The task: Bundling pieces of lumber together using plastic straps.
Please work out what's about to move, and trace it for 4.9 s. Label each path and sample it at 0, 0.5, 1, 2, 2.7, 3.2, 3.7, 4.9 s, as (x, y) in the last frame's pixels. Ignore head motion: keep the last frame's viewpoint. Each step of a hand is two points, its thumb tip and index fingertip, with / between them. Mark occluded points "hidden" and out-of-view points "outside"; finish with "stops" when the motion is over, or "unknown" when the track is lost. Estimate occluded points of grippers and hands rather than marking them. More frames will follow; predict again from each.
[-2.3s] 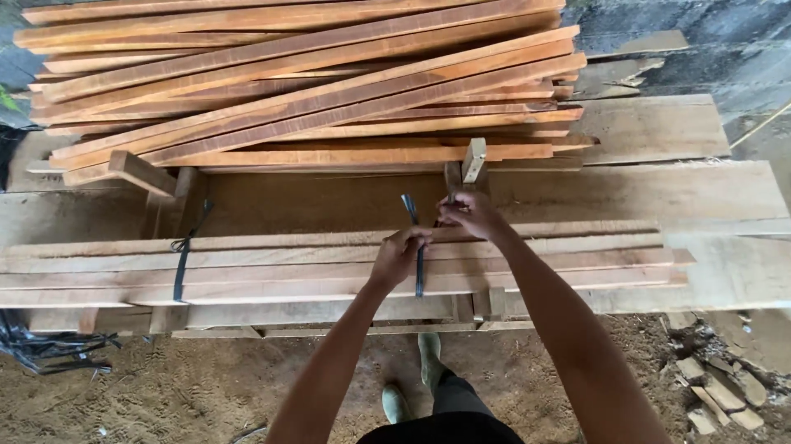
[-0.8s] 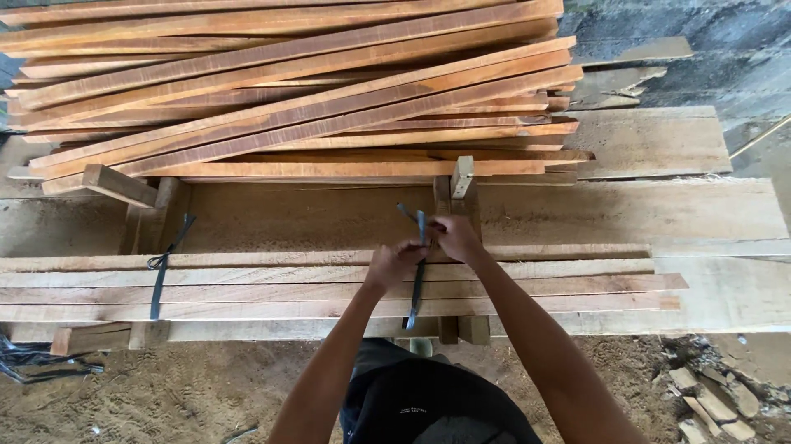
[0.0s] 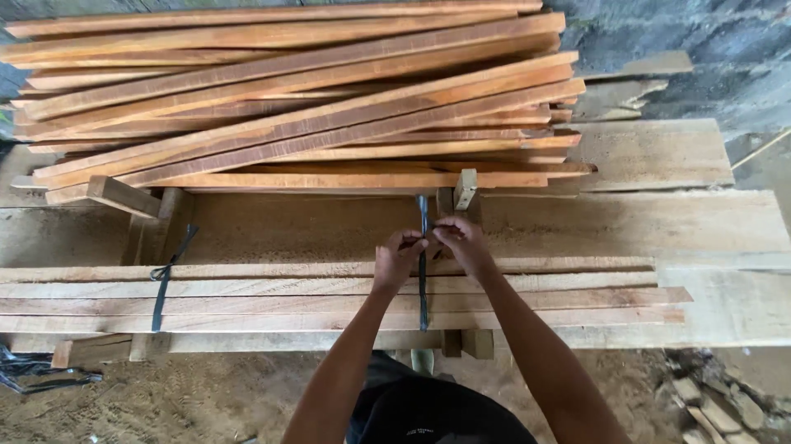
black plastic strap: (423, 261) (424, 266) (428, 270) (430, 277) (429, 275) (429, 264) (424, 269) (427, 263)
left hand: (428, 242)/(421, 236) (428, 237)/(426, 233) (434, 251)/(429, 259) (431, 250)/(427, 268) (431, 247)/(432, 247) (422, 235)/(421, 241) (418, 235)/(415, 244) (425, 239)/(424, 240)
right hand: (435, 231)/(435, 225) (432, 240)/(429, 237) (448, 238)/(443, 239) (439, 244)/(431, 247) (441, 236)/(425, 230) (436, 241)/(430, 232) (436, 224)/(438, 224) (436, 240)/(431, 233)

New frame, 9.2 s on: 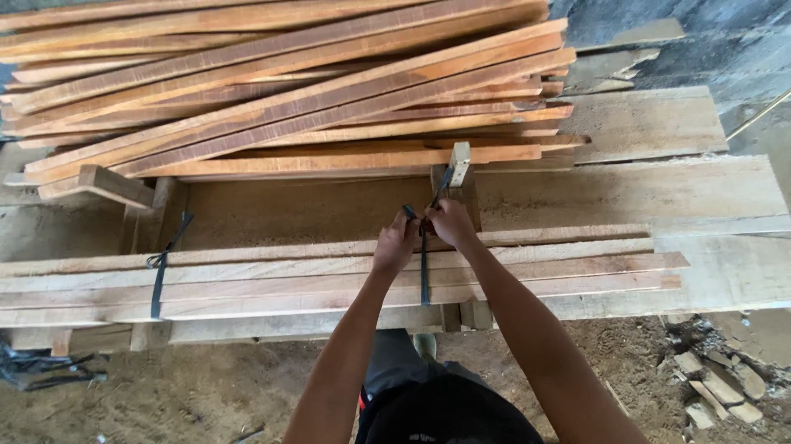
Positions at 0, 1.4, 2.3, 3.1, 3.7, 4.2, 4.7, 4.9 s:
black plastic strap: (424, 243) (423, 243) (416, 244) (408, 243) (415, 255) (416, 252) (419, 249) (417, 259)
left hand: (419, 219)/(416, 220) (415, 226)/(419, 230) (402, 230)/(410, 242) (403, 237)/(411, 252) (394, 222)/(406, 232) (396, 223)/(406, 233) (402, 218)/(415, 223) (401, 217)/(413, 229)
right hand: (429, 207)/(432, 215) (429, 203)/(425, 206) (416, 184)/(416, 197) (388, 198)/(397, 214) (428, 198)/(421, 207) (426, 195)/(423, 207) (430, 193)/(424, 204) (430, 202)/(419, 209)

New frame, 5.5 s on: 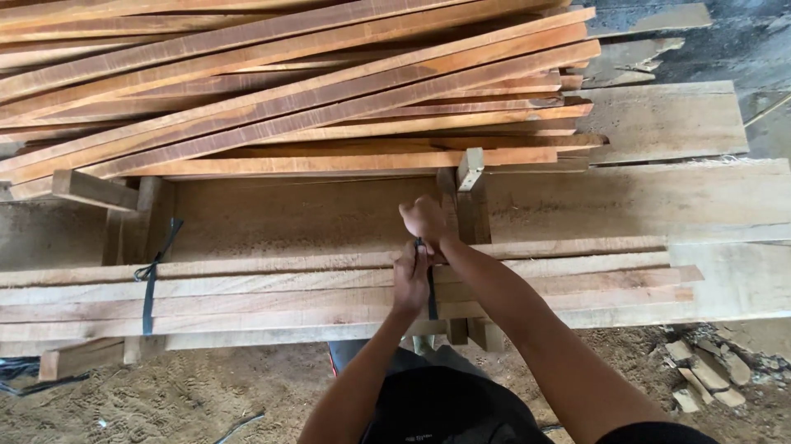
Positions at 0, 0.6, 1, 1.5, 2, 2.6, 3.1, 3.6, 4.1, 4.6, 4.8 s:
left hand: (422, 245)/(434, 256) (409, 245)/(422, 252) (417, 249)/(428, 262) (417, 249)/(428, 260) (411, 257)/(425, 268) (409, 249)/(422, 262) (412, 259)/(425, 269) stops

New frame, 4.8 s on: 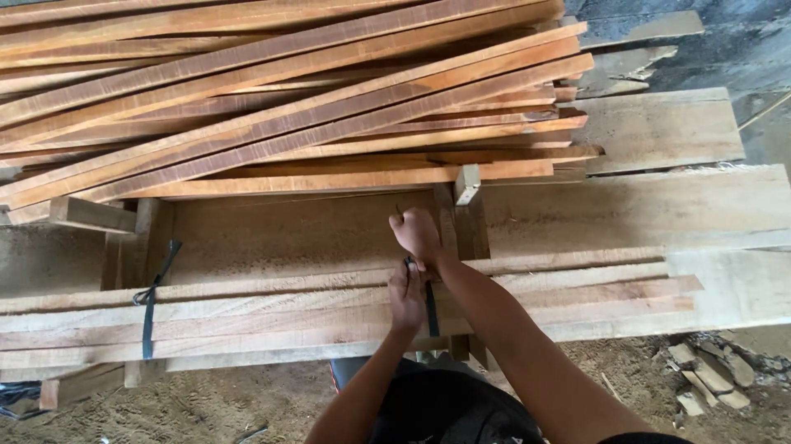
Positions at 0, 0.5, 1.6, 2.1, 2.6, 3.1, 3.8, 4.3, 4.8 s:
left hand: (409, 262)/(424, 273) (406, 263)/(420, 272) (406, 258)/(418, 272) (411, 230)/(419, 241) (408, 228)/(416, 235) (425, 242)/(413, 258) (430, 251)/(423, 249) (427, 260)/(421, 247) (421, 259)/(419, 256)
right hand: (395, 219)/(407, 235) (398, 214)/(408, 232) (403, 212)/(408, 230) (448, 251)/(440, 264) (429, 285)/(427, 279) (422, 278)/(424, 278) (453, 246)/(459, 256) (410, 230)/(406, 241) (423, 254)/(423, 239)

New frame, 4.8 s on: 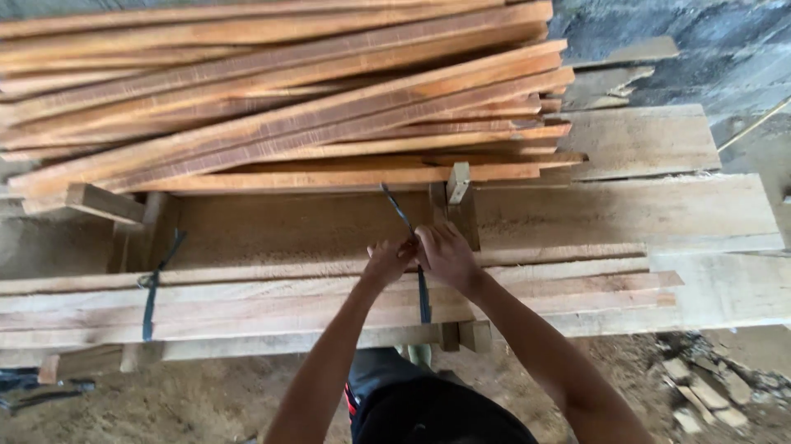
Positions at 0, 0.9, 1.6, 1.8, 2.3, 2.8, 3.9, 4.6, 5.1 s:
left hand: (415, 250)/(413, 249) (430, 244)/(407, 248) (419, 251)/(413, 245) (418, 259)/(412, 244) (415, 257)/(409, 259) (414, 251)/(397, 252) (421, 256)/(409, 252) (419, 251)/(407, 258) (416, 260)/(406, 261)
right hand: (416, 242)/(416, 228) (418, 249)/(417, 245) (421, 251)/(416, 246) (421, 252)/(420, 252) (419, 253)/(426, 253) (415, 253)/(416, 253) (417, 247)/(420, 254) (422, 247)/(413, 232) (423, 244)/(417, 235)

